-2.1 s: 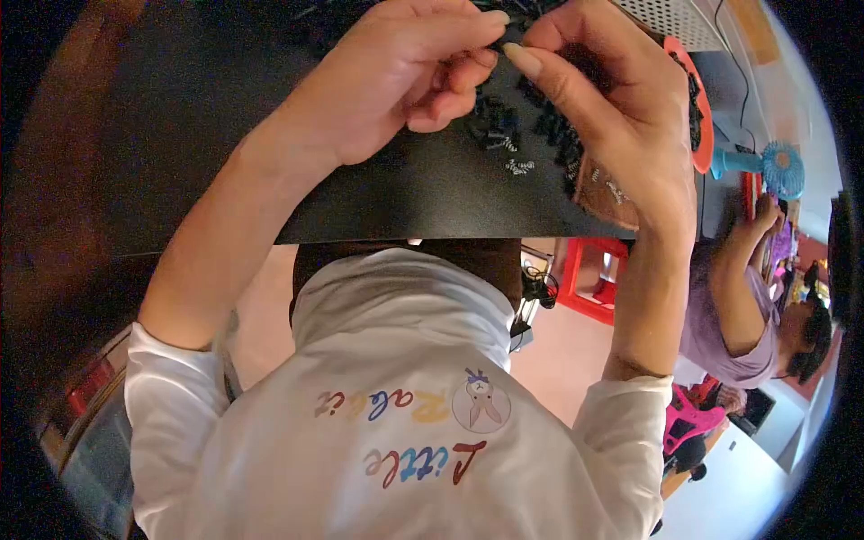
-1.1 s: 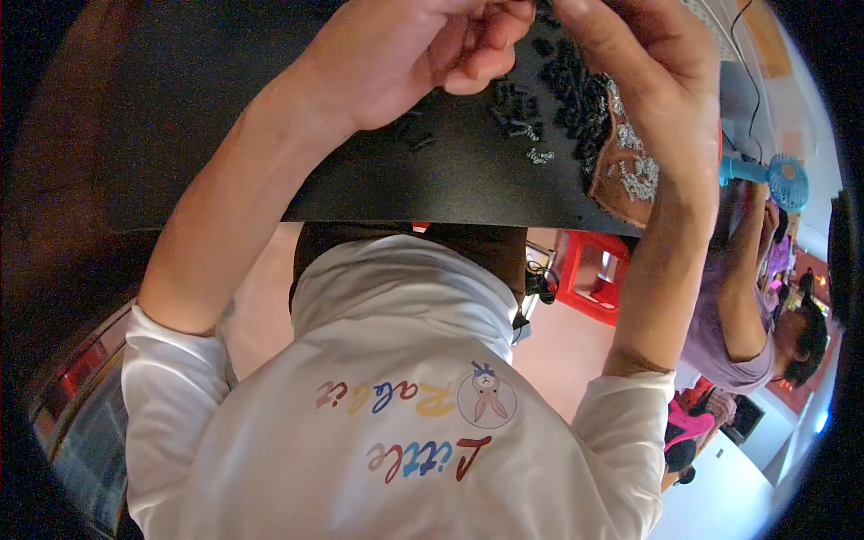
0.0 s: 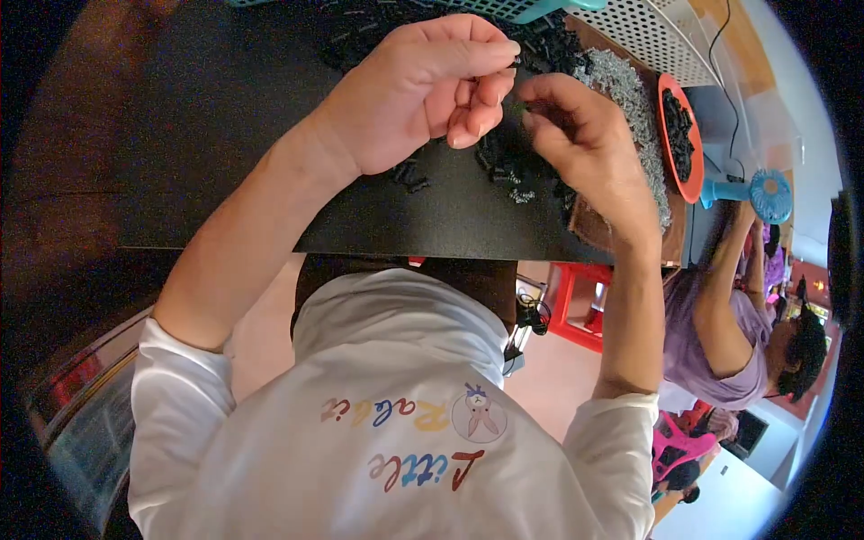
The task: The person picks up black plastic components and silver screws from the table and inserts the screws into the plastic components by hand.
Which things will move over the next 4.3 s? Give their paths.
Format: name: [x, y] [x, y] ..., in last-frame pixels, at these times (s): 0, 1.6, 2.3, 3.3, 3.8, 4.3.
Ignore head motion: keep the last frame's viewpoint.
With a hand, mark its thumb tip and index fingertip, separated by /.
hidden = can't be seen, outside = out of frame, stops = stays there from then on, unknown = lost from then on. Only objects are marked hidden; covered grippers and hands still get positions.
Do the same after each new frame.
small black plastic component: [516, 62] [541, 100] [533, 105] [518, 106] [532, 100] [529, 106]
black plastic sleeve: hidden [556, 124] [542, 123] [533, 124] [546, 111] [536, 118]
left hand: [501, 43]/[512, 62] [530, 80]/[536, 115] [532, 89]/[526, 122] [511, 84]/[517, 110] [538, 75]/[532, 103] [518, 76]/[515, 101]
right hand: [532, 125]/[532, 106] [561, 148]/[572, 128] [552, 147]/[557, 129] [543, 144]/[554, 138] [549, 129]/[565, 121] [537, 133]/[552, 128]

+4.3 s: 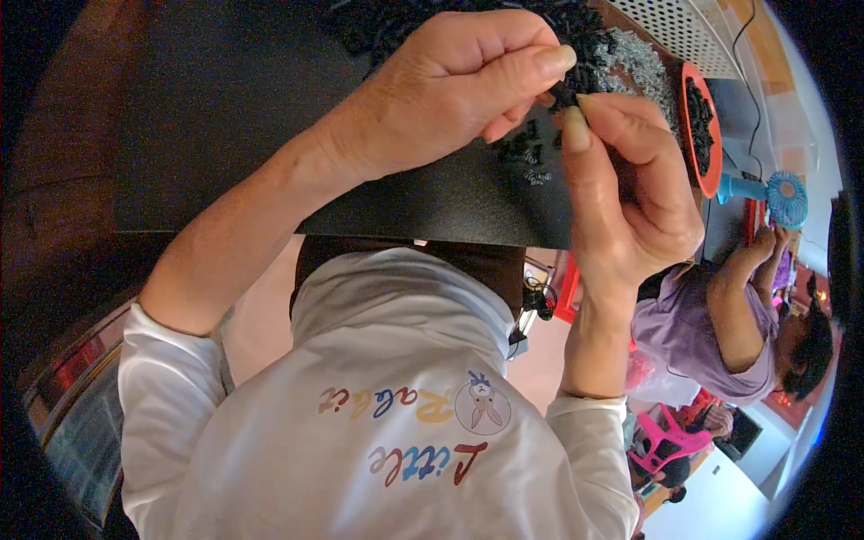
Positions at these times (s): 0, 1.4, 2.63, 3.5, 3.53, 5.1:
small black plastic component: [562, 89] [579, 99] [577, 102] [581, 124] [584, 126] hidden
black plastic sleeve: [571, 104] [601, 124] [573, 126] [571, 140] [573, 142] hidden
left hand: [552, 54]/[544, 82] [579, 74]/[572, 97] [564, 69]/[549, 115] [555, 59]/[530, 115] [548, 49]/[532, 107] [233, 233]/[249, 233]
right hand: [571, 121]/[590, 117] [583, 126]/[610, 126] [552, 135]/[580, 88] [548, 147]/[583, 130] [551, 145]/[586, 131] [711, 189]/[713, 166]

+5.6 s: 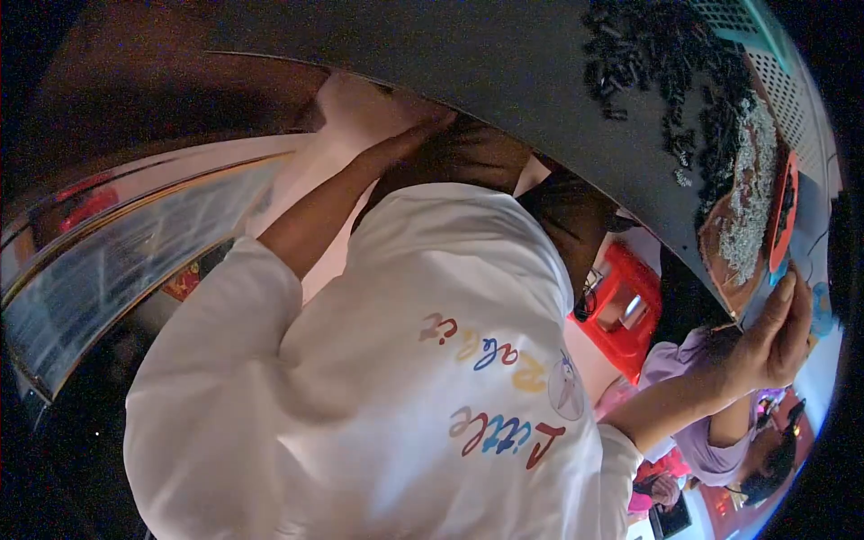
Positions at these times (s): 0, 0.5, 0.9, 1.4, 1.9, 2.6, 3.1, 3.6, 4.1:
left hand: [435, 111]/[435, 125] [388, 140]/[406, 143] [337, 118]/[400, 127] [436, 293]/[520, 246] unknown
right hand: [791, 278]/[796, 266] [774, 289]/[781, 277] [762, 266]/[771, 256] [746, 258]/[749, 247] [742, 154]/[747, 140] [744, 124]/[755, 117] [752, 153]/[773, 151] [762, 166]/[779, 145] [787, 175]/[789, 167]

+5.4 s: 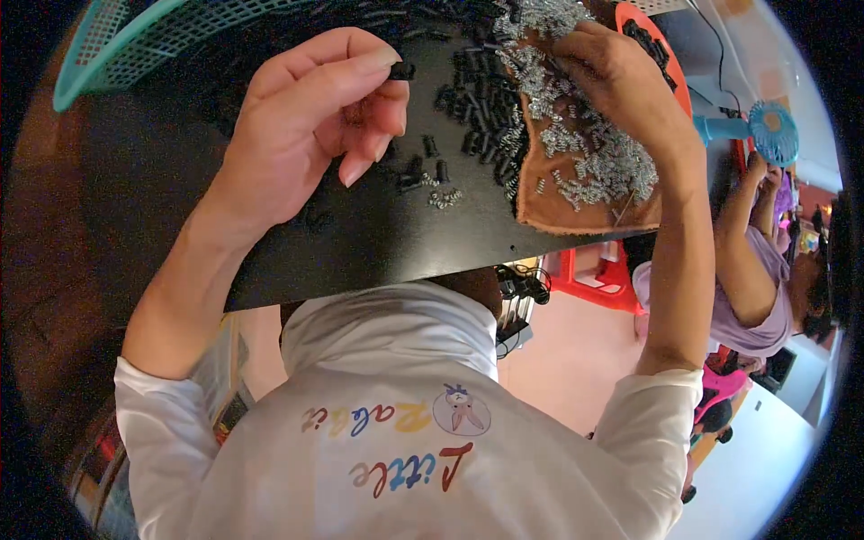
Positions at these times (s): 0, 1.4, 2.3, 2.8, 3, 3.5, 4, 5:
small black plastic component: [401, 72] [397, 70] [413, 57] [436, 56] [441, 58] [396, 24] [369, 14] [344, 38]
left hand: [368, 51]/[398, 75] [366, 50]/[395, 77] [387, 37]/[419, 90] [412, 35]/[444, 91] [416, 34]/[447, 90] [361, 10]/[404, 55] outside/[375, 28] [316, 19]/[343, 57]
right hand: [572, 63]/[567, 50] [574, 68]/[575, 59] [478, 46]/[472, 36] [472, 61]/[485, 58] [473, 51]/[486, 52] [460, 63]/[441, 17] [552, 28]/[546, 7] [455, 48]/[437, 28]

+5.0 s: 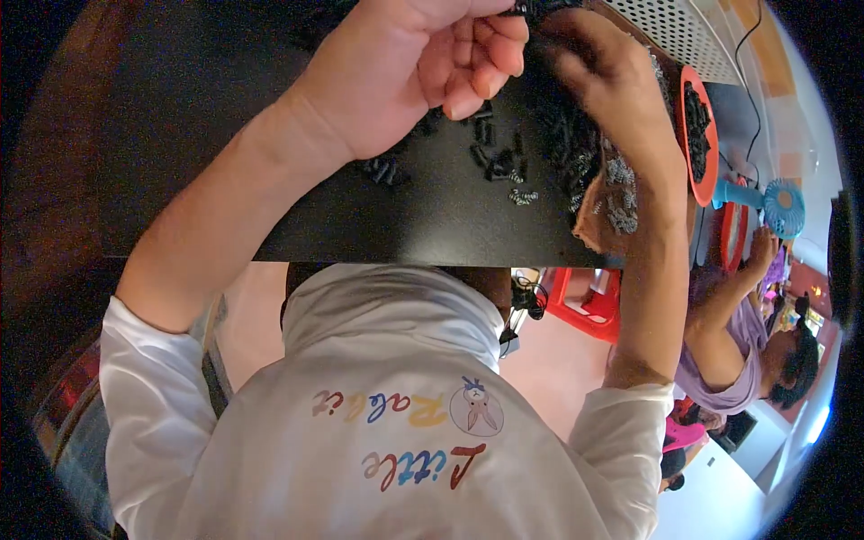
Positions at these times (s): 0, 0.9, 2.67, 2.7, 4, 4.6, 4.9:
small black plastic component: [520, 8] [549, 64] [568, 106] [569, 107] [564, 126] [566, 134] [574, 130]
black plastic sleeve: hidden [571, 78] [599, 134] [596, 135] [580, 151] [581, 155] [591, 154]
left hand: outside/[517, 24] [537, 36]/[548, 81] [559, 87]/[552, 122] [559, 89]/[553, 123] [572, 95]/[552, 131] [575, 106]/[554, 141] [576, 98]/[552, 140]
right hand: [568, 57]/[556, 33] [585, 84]/[583, 74] [571, 142]/[604, 131] [572, 143]/[604, 131] [564, 158]/[592, 145] [577, 158]/[598, 153] [566, 163]/[599, 150]

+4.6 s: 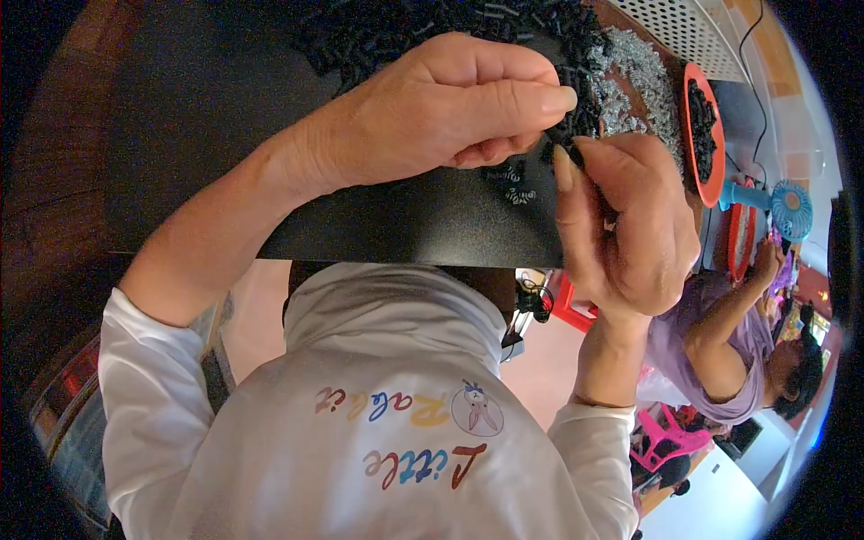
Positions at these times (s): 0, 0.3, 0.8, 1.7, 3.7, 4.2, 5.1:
small black plastic component: [556, 130] [564, 126] [569, 132] [569, 142] hidden hidden hidden
left hand: [564, 102]/[545, 137] [565, 93]/[543, 137] [566, 105]/[549, 139] [574, 120]/[536, 151] outside/[476, 12] outside outside
right hand: [569, 155]/[588, 149] [557, 159]/[589, 146] [562, 164]/[598, 153] [561, 171]/[584, 170] [714, 129]/[716, 111] [710, 116]/[710, 96] [562, 60]/[528, 25]

